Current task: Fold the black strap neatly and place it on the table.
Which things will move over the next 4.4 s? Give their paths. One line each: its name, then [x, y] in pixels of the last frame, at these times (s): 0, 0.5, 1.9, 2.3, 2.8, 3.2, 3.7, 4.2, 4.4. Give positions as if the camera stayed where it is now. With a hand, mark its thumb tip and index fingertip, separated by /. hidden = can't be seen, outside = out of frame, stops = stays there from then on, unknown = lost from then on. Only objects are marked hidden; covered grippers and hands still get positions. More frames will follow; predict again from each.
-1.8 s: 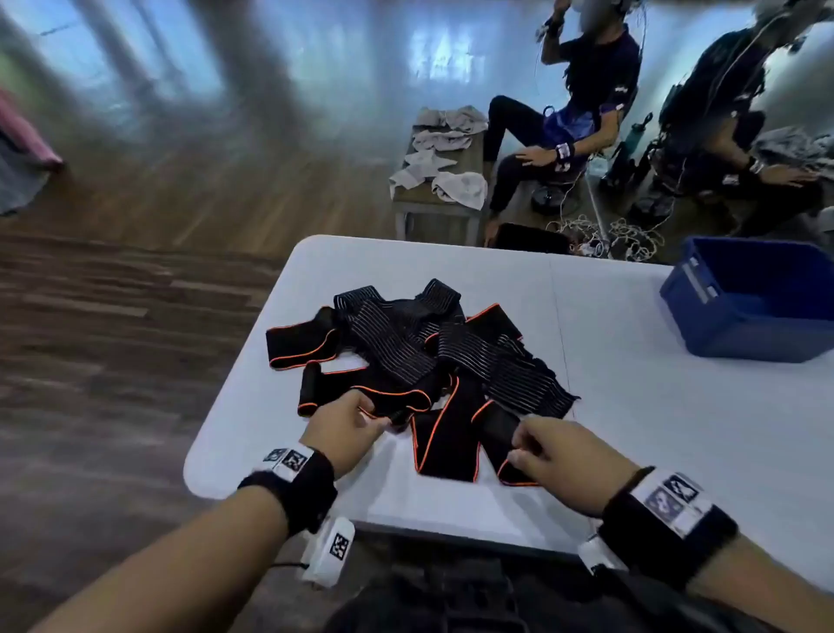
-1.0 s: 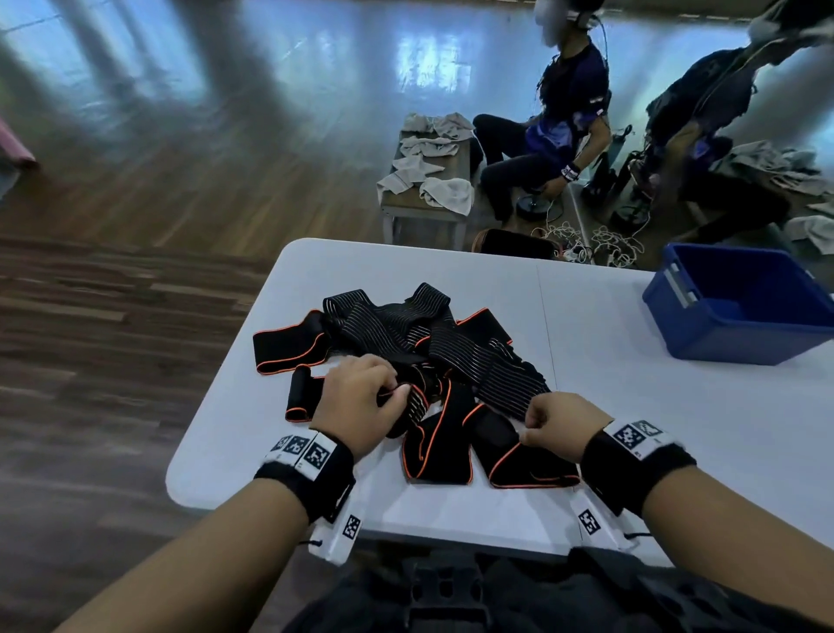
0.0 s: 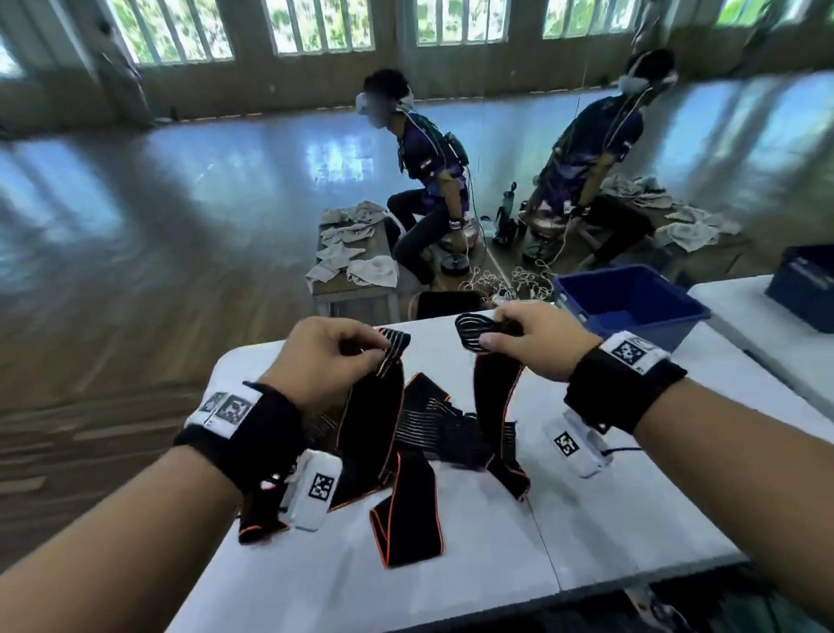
black strap with orange edges: [412, 502] [489, 377] [609, 317] [625, 313] [662, 317] [655, 309] [680, 314] [624, 319] [581, 325]
left hand: [379, 356]/[389, 349] [456, 259]/[465, 245] [570, 256]/[579, 244] [586, 261]/[601, 250] [621, 256]/[634, 245] [624, 244]/[636, 231] [625, 282]/[622, 266] [589, 292]/[594, 255] [549, 301]/[553, 267]
right hand: [480, 336]/[497, 337] [522, 225]/[521, 248] [628, 249]/[613, 237] [633, 249]/[617, 242] [653, 253]/[640, 241] [630, 288]/[643, 217] [654, 251]/[659, 238] [617, 308]/[623, 280] [597, 399]/[587, 379]

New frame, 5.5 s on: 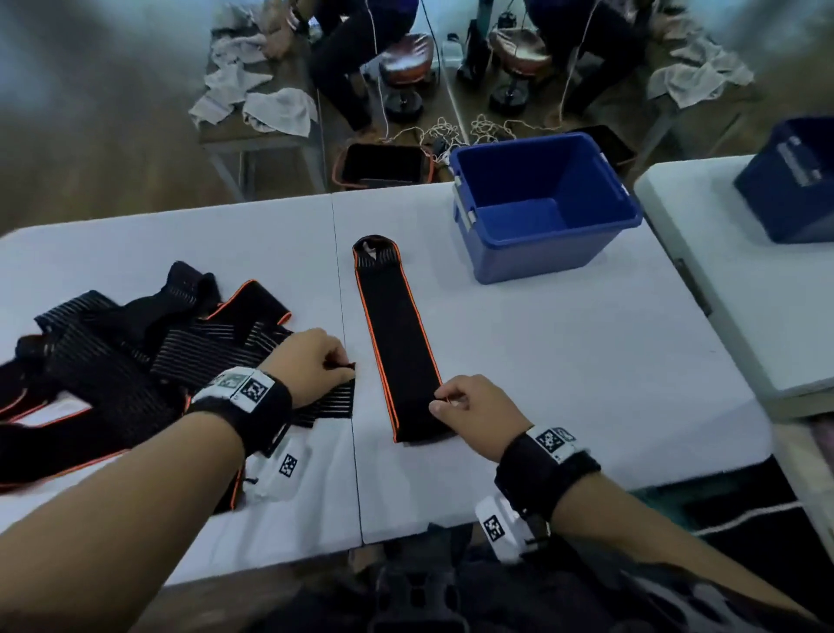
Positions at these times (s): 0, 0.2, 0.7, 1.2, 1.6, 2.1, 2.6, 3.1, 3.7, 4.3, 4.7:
left hand: [352, 372]/[343, 366] [321, 394]/[323, 387] [355, 422]/[373, 403] [382, 415]/[370, 442] [379, 412]/[368, 430] [383, 414]/[382, 403] [387, 434]/[389, 412] [384, 407]/[374, 448] [387, 407]/[387, 400] [391, 405]/[389, 386] [388, 384]/[375, 412]
right hand: [435, 401]/[436, 398] [424, 408]/[430, 401] [439, 394]/[430, 394] [424, 408]/[454, 422] [419, 406]/[450, 421] [426, 411]/[423, 398] [432, 422]/[425, 404] [430, 393]/[449, 418] [430, 399]/[435, 404] [424, 397]/[419, 397] [421, 379]/[440, 401]

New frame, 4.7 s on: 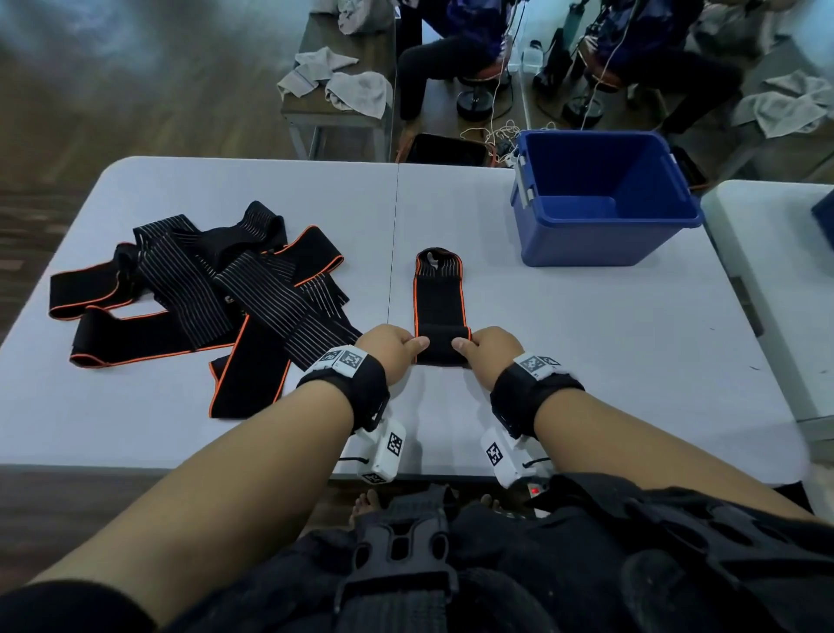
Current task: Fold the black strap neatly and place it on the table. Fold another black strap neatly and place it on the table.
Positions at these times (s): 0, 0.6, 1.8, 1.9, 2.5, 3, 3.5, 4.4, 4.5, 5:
black strap with orange edges: [440, 309] [443, 315] [461, 306] [483, 306] [638, 303] [628, 304] stops
left hand: [424, 335]/[407, 361] [430, 339]/[421, 332] [439, 302]/[433, 303] [463, 303]/[457, 305] [635, 330]/[626, 307] [488, 333]/[485, 324] [264, 410]/[266, 392] [199, 341]/[198, 326] [203, 342]/[202, 324] [196, 328]/[196, 334]
right hand: [456, 338]/[470, 361] [463, 342]/[467, 332] [483, 309]/[493, 316] [503, 310]/[513, 316] [683, 325]/[681, 314] [525, 330]/[522, 329] [394, 359]/[386, 358] [337, 325]/[332, 330] [329, 309]/[319, 306] [290, 300]/[274, 279]

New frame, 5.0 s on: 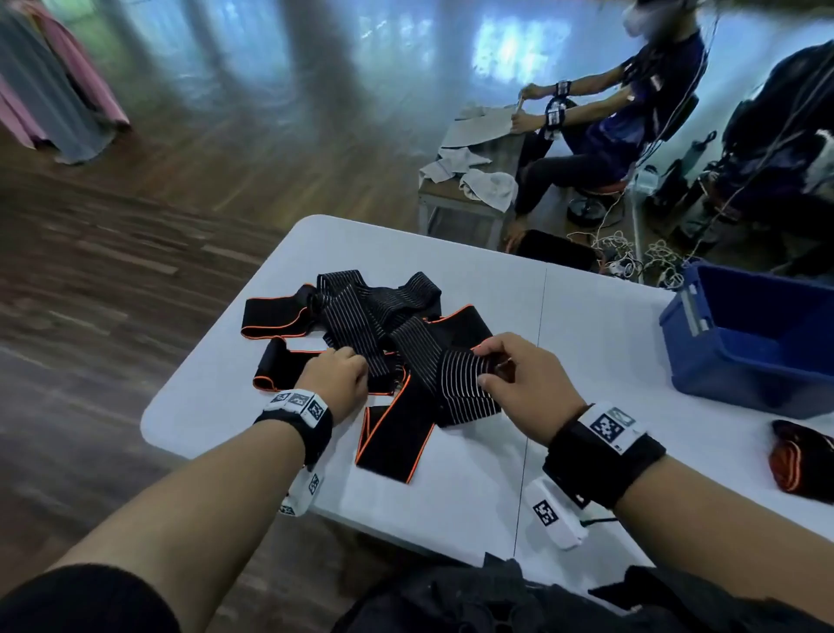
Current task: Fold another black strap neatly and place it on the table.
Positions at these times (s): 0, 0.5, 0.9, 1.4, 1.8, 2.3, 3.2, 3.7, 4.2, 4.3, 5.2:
black strap with white stripes: [420, 350] [472, 332] [569, 221] [666, 224] [681, 248] [697, 231] [685, 242] [603, 351] [564, 424] [564, 425] [579, 414]
left hand: [363, 375]/[359, 380] [407, 235]/[423, 232] [559, 73]/[597, 53] [707, 29]/[762, 2] [707, 34]/[770, 11] [747, 49]/[748, 21] [716, 107]/[768, 39] [620, 218]/[637, 189] [562, 317]/[567, 297] [560, 317]/[566, 296] [553, 450]/[558, 444]
right hand: [482, 378]/[475, 357] [533, 252]/[533, 246] [678, 94]/[684, 50] [789, 73]/[802, 34] [803, 71]/[817, 31] [806, 61]/[823, 48] [747, 145]/[779, 136] [581, 457]/[587, 414] [579, 516]/[590, 498] [574, 519]/[587, 500] [619, 495]/[620, 488]

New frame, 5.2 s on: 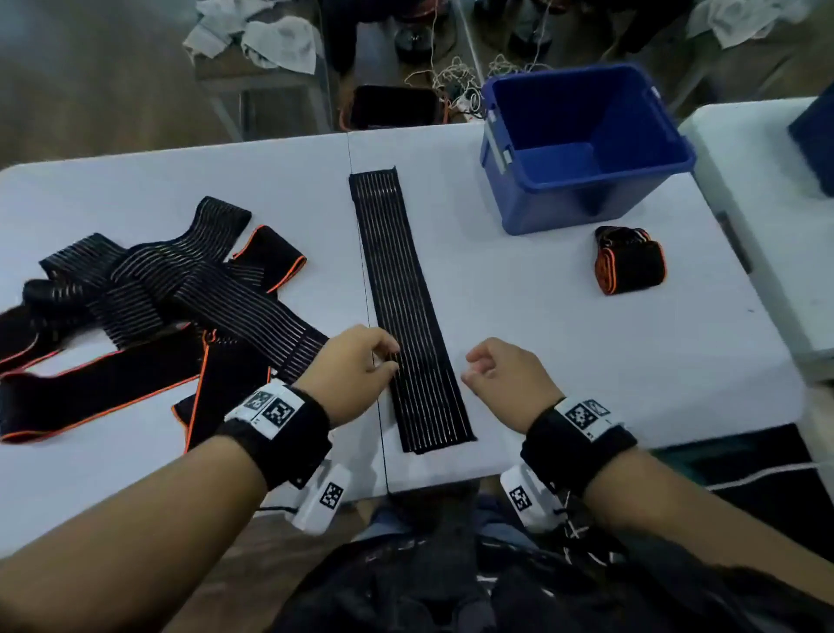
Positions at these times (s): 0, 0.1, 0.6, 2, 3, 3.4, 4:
left hand: [393, 359]/[397, 349] [387, 373]/[391, 363] [416, 417]/[408, 391] [413, 426]/[408, 421] [392, 413]/[403, 399] [387, 392]/[385, 382] [403, 413]/[389, 380]
right hand: [465, 372]/[468, 363] [462, 368]/[460, 358] [445, 405]/[442, 374] [446, 410]/[441, 399] [447, 396]/[437, 387] [439, 377]/[442, 362] [442, 400]/[450, 400]

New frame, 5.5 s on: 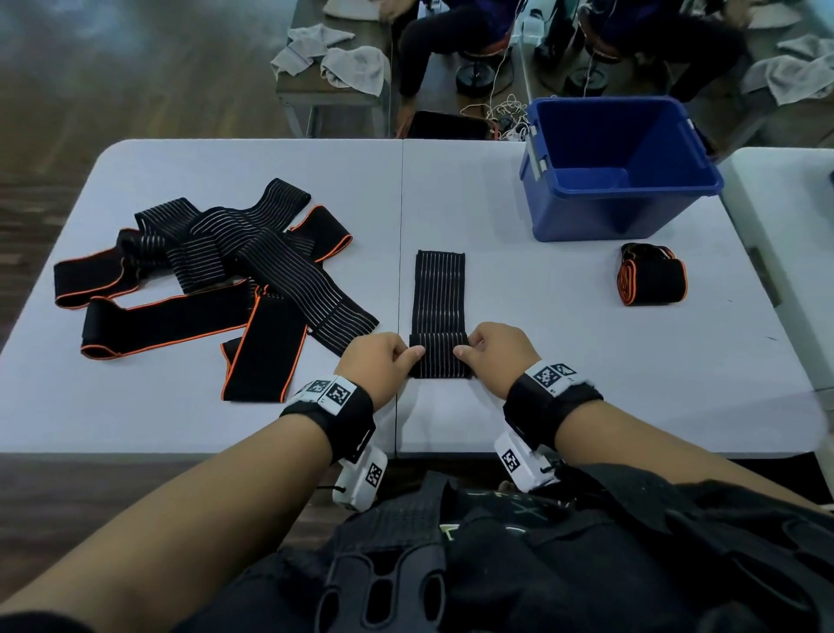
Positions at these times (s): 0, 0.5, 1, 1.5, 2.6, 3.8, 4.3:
black strap with white stripes: [439, 315] [437, 323] [437, 334] [437, 334] [500, 296] [583, 305] [583, 302]
left hand: [421, 342]/[406, 359] [428, 390]/[413, 339] [422, 339]/[398, 374] [419, 384]/[412, 330] [483, 294]/[467, 285] [583, 327]/[568, 288] [570, 285]/[548, 294]
right hand: [458, 344]/[472, 350] [455, 383]/[458, 350] [450, 337]/[474, 372] [456, 376]/[458, 338] [532, 297]/[530, 292] [596, 325]/[597, 292] [603, 294]/[612, 277]

